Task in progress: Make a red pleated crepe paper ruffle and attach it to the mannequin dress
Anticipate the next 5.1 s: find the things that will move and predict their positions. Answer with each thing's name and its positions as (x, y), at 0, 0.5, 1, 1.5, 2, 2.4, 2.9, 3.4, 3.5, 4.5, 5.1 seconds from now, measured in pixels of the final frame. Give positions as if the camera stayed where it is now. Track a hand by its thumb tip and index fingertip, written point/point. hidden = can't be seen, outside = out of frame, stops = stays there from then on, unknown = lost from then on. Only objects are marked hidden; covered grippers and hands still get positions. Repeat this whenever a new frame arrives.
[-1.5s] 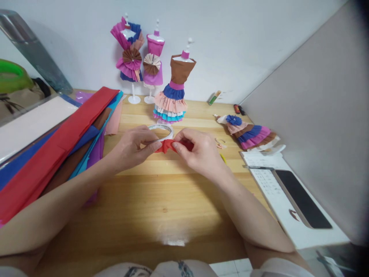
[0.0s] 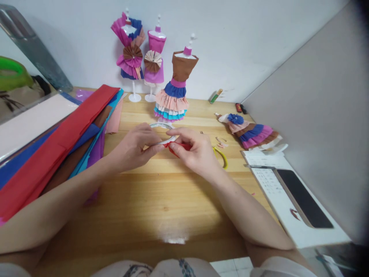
red crepe paper strip: (179, 146) (179, 140) (176, 147) (168, 151) (162, 154) (167, 151) (166, 146) (167, 147) (167, 148) (164, 146) (165, 146)
white double-sided tape roll: (161, 131) (167, 113) (166, 119) (163, 131) (163, 139) (160, 137) (158, 133) stops
left hand: (165, 144)/(159, 154) (164, 137)/(154, 147) (167, 146)/(161, 151) (159, 136)/(158, 135) (165, 145)/(157, 159) (162, 146)/(159, 156) (158, 143)/(156, 152) (159, 143)/(155, 153) (159, 143)/(154, 153) (156, 141)/(150, 151) (158, 143)/(152, 154)
right hand: (171, 144)/(167, 139) (177, 133)/(180, 132) (173, 139)/(176, 136) (169, 145)/(169, 146) (169, 147)/(165, 142) (169, 149)/(163, 142) (172, 145)/(172, 147) (174, 146)/(173, 150) (175, 147)/(173, 151) (167, 148)/(168, 153) (165, 144)/(169, 147)

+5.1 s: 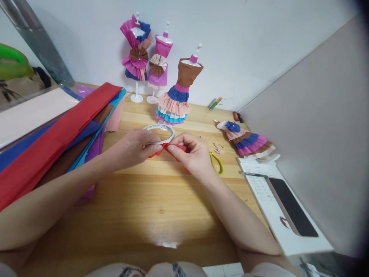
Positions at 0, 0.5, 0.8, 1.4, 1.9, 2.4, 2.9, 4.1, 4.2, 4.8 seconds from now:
red crepe paper strip: (165, 148) (165, 147) (167, 152) (181, 148) (180, 148) (179, 149) (168, 156) (164, 152) stops
white double-sided tape roll: (160, 134) (159, 134) (159, 134) (162, 120) (168, 121) (166, 123) (160, 134) (159, 135) (161, 139) (162, 138)
left hand: (159, 145)/(152, 155) (160, 146)/(151, 156) (162, 147)/(151, 156) (173, 149)/(171, 144) (169, 154)/(163, 153) (169, 148)/(159, 152) (161, 142)/(154, 146) (158, 140)/(143, 148) (159, 141)/(142, 147) (161, 143)/(143, 149)
right hand: (166, 146)/(170, 150) (167, 145)/(175, 149) (165, 146)/(165, 140) (177, 134)/(178, 134) (176, 135)/(178, 135) (175, 135)/(176, 135) (164, 145)/(165, 146) (171, 147)/(173, 151) stops

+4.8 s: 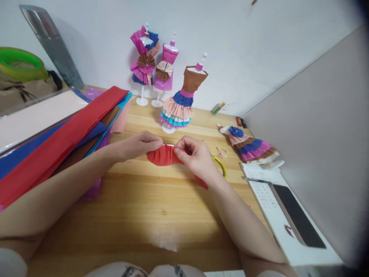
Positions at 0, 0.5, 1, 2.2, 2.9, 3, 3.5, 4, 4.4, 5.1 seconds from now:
red crepe paper strip: (169, 155) (174, 152) (175, 151) (185, 145) (186, 154) (186, 154) (167, 159) (165, 159) (166, 157) (171, 160)
white double-sided tape roll: (168, 140) (168, 139) (168, 137) (174, 118) (168, 127) (167, 128) hidden hidden hidden hidden
left hand: (167, 144)/(149, 149) (163, 141)/(152, 149) (165, 141)/(153, 149) (164, 133)/(152, 146) (167, 157)/(161, 159) (151, 149)/(147, 152) (167, 149)/(152, 155) (164, 148)/(150, 152) (169, 147)/(151, 152) (160, 148)/(150, 156)
right hand: (176, 150)/(179, 154) (181, 148)/(182, 152) (180, 147)/(178, 151) (184, 137)/(186, 137) (178, 142)/(179, 141) (178, 143)/(179, 142) (171, 154)/(166, 154) (171, 156)/(168, 153) (171, 154)/(166, 149) (174, 153)/(171, 153)

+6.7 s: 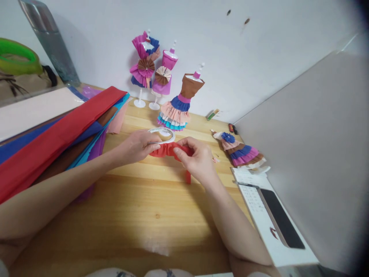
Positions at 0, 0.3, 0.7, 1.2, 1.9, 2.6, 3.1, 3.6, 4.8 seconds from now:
red crepe paper strip: (172, 150) (177, 149) (175, 157) (172, 155) (171, 155) (167, 151) (170, 151) (175, 147) (175, 149)

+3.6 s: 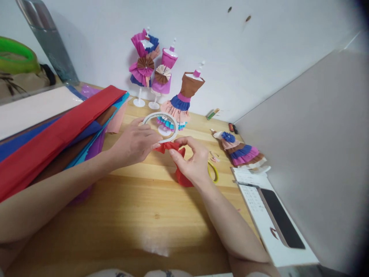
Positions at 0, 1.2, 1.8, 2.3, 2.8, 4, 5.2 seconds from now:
red crepe paper strip: (174, 147) (175, 149) (167, 154) (173, 153) (174, 152) (172, 162) (172, 164)
right hand: (171, 149)/(174, 147) (171, 148)/(171, 148) (169, 150)/(167, 158) (169, 150)/(168, 154) (166, 150)/(165, 151) (167, 151)/(168, 154) (166, 149)/(170, 155)

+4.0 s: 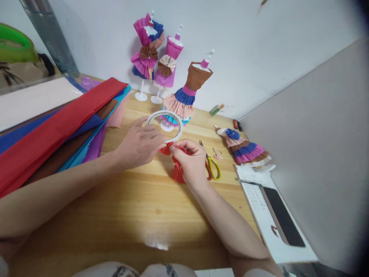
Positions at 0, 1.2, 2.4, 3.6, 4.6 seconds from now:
white double-sided tape roll: (164, 127) (164, 127) (163, 128) (163, 137) (164, 139)
left hand: (162, 141)/(159, 146) (159, 141)/(160, 145) (165, 139)/(155, 148) (165, 145)/(158, 154) (162, 146)/(158, 155)
right hand: (169, 147)/(171, 150) (169, 144)/(173, 151) (175, 146)/(173, 147) (171, 149)/(170, 153) (171, 150)/(170, 158)

